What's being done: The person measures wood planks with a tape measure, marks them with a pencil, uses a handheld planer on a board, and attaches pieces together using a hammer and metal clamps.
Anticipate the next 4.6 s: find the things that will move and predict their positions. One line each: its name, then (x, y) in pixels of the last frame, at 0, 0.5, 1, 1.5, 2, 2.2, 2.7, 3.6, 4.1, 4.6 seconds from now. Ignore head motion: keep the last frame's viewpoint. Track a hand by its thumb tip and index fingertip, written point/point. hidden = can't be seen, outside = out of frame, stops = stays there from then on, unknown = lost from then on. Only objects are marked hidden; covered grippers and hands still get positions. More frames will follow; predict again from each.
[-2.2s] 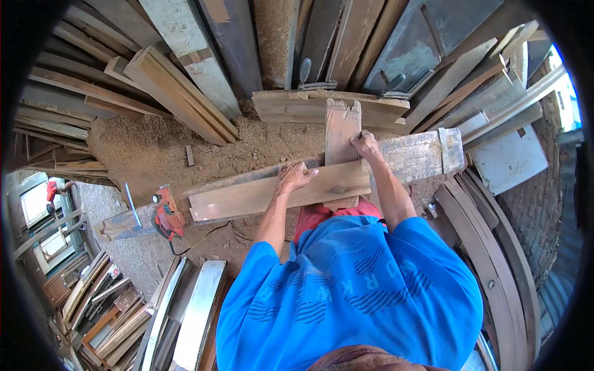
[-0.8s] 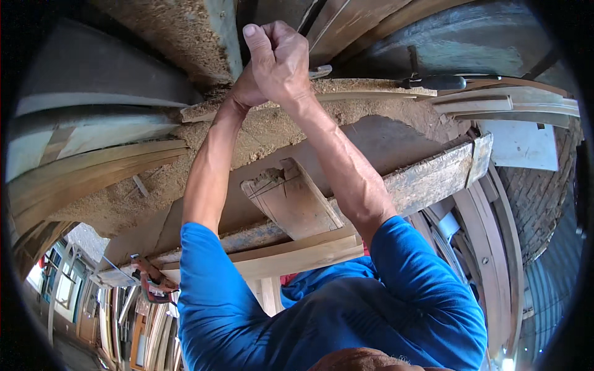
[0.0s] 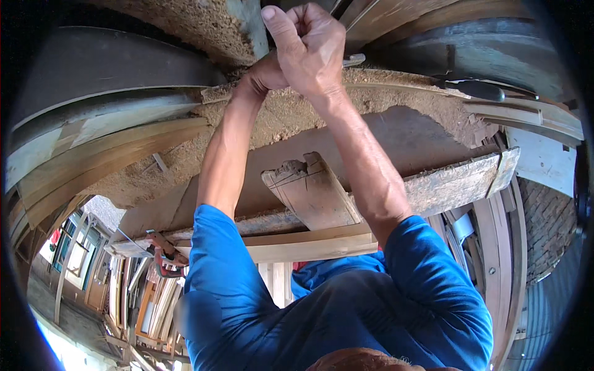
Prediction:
left hand: (323, 66)/(321, 42) (329, 54)/(308, 30) (327, 63)/(315, 34) (322, 76)/(326, 44) (325, 71)/(307, 42) (312, 72)/(315, 42) (328, 65)/(310, 36) (320, 67)/(320, 41) (330, 68)/(319, 49) (327, 62)/(313, 42)
right hand: (268, 20)/(288, 25) (261, 38)/(286, 39) (269, 16)/(303, 33) (265, 26)/(292, 42) (266, 60)/(295, 52) (266, 33)/(289, 37) (261, 51)/(293, 50) (273, 9)/(290, 26) (271, 30)/(290, 28) (251, 46)/(283, 49)

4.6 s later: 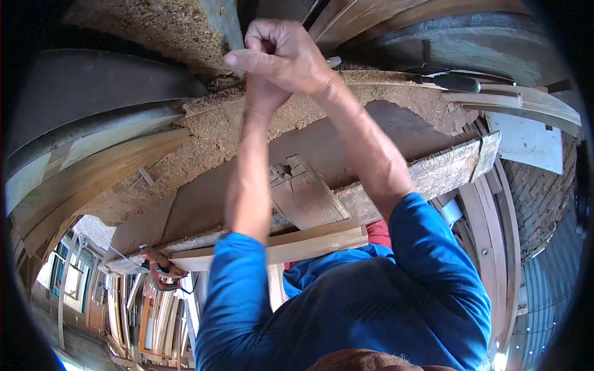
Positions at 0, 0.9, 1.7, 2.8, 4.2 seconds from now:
left hand: (306, 65)/(291, 46) (297, 74)/(289, 47) (297, 68)/(283, 38) (278, 94)/(277, 69) (283, 68)/(279, 49)
right hand: (231, 57)/(262, 57) (240, 34)/(262, 37) (236, 43)/(261, 48) (238, 42)/(262, 44) (253, 16)/(265, 26)

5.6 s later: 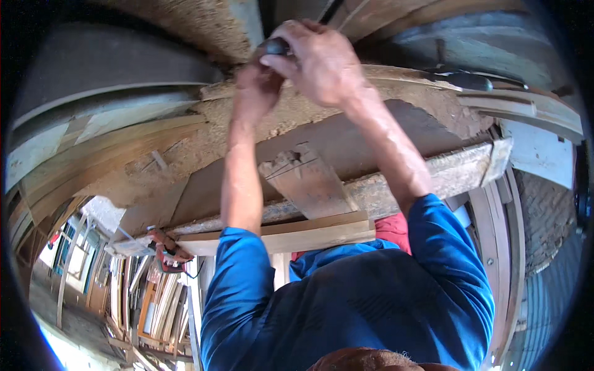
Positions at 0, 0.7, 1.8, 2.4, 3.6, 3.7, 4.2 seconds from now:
metal F-clamp with gray handle: (277, 49) (294, 49) stops
metal F-clamp with dark handle: (462, 81) (458, 81) (466, 101) (465, 98) (462, 97) (457, 93) (462, 106)
left hand: (285, 66)/(274, 49) (417, 104)/(421, 74) (434, 132)/(445, 127) (456, 129)/(462, 115) (459, 130)/(461, 115) (460, 125)/(460, 110) (450, 145)/(458, 137)
right hand: (275, 60)/(279, 34) (476, 64)/(471, 65) (479, 113)/(471, 120) (479, 106)/(476, 107) (467, 106)/(469, 116) (470, 104)/(468, 107) (473, 120)/(472, 131)

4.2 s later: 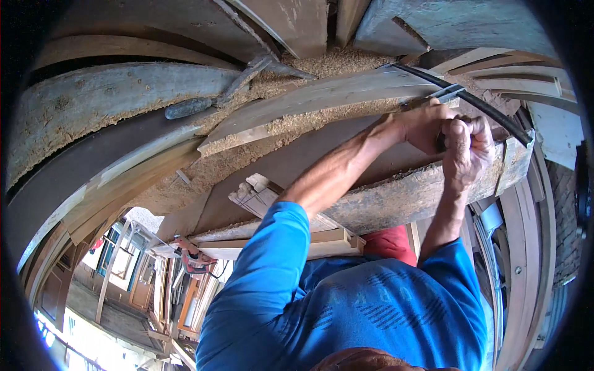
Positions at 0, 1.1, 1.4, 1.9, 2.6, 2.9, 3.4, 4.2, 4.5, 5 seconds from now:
metal F-clamp with dark handle: (446, 95) (443, 92) (441, 80) (439, 91) (429, 93) (435, 86) (420, 78) (422, 88) (422, 84) (434, 92)
wide wooden panel with mortised end: (311, 113) (311, 113) (311, 113) (311, 113) (311, 117) (308, 114) (299, 110) (305, 118) (292, 119) (317, 119)
left hand: (441, 149)/(451, 136) (447, 132)/(458, 98) (454, 127)/(456, 89) (335, 113)/(337, 80) (319, 102)/(326, 86) (319, 94)/(322, 85) (315, 94)/(318, 83) (322, 90)/(324, 88) (320, 89)/(322, 87) (326, 93)/(322, 83)
right hand: (453, 119)/(457, 133) (459, 116)/(456, 118) (436, 108)/(446, 118) (431, 89)/(439, 93) (432, 76)/(441, 88) (425, 86)/(446, 79) (418, 77)/(438, 63) (426, 66)/(435, 77) (411, 95)/(432, 82) (420, 108)/(443, 84)

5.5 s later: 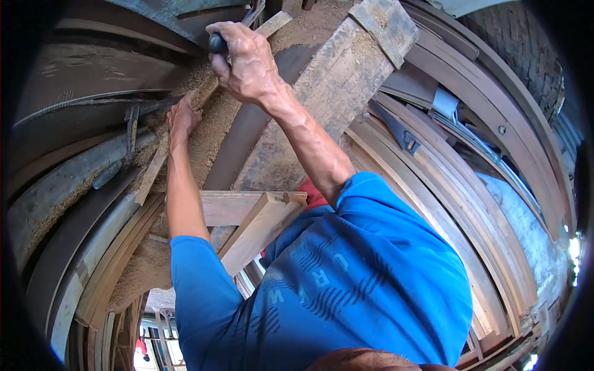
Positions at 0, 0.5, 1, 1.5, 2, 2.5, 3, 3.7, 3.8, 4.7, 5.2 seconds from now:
metal F-clamp with dark handle: (223, 39) (230, 35) (213, 35) (202, 45) (200, 36) stops
wide wooden panel with mortised end: (199, 96) (194, 105) (184, 134) (195, 124) (202, 123) (178, 139) (107, 243) (91, 276) (91, 270) (98, 237) (86, 256)
wide glued pale wooden panel: (203, 74) (203, 74) (203, 74) (203, 74) (203, 74) (203, 74) (203, 74) (203, 74) (185, 109) (212, 95) (214, 89)
left hand: (198, 113)/(193, 90) (192, 127)/(189, 103) (189, 147)/(187, 125) (208, 119)/(207, 115) (217, 123)/(216, 108) (186, 142)/(187, 121) (147, 206)/(134, 195) (101, 233)/(88, 265) (106, 226)/(93, 261) (108, 214)/(103, 256) (110, 217)/(101, 256)
right hand: (216, 55)/(216, 29) (220, 58)/(213, 39) (209, 53)/(200, 40) (204, 53)/(195, 40) (189, 69)/(176, 41) (272, 56)/(288, 11) (131, 197)/(107, 132) (151, 128)/(142, 115) (197, 114)/(191, 97) (232, 68)/(235, 65) (227, 81)/(225, 76)

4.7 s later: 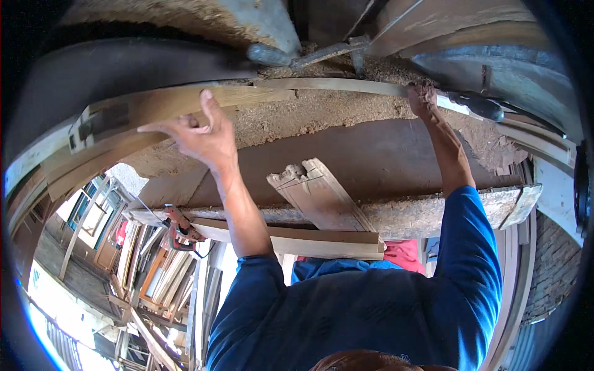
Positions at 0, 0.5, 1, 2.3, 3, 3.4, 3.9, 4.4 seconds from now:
metal F-clamp with gray handle: (320, 55) (320, 55) (320, 55) hidden (326, 50) (328, 60) (379, 112) (392, 115)
wide wooden panel with mortised end: (172, 113) (149, 114) (115, 143) stops
wide glued pale wooden panel: (371, 88) (398, 98) (410, 113) (308, 163) (174, 138) (181, 183) (200, 196) (205, 200)
left hand: (205, 93)/(142, 132) (208, 101)/(141, 133) (487, 229)/(529, 162) (169, 298)/(143, 212) (178, 197)/(90, 194) (186, 254)/(114, 234) (187, 273)/(134, 259) (177, 262)/(147, 259)
right hand: (411, 93)/(412, 93) (417, 110)/(418, 104) (429, 79)/(422, 86) (355, 326)/(446, 254) (357, 60)/(347, 27) (360, 54)/(360, 48) (391, 118)/(389, 114) (409, 117)/(408, 114)

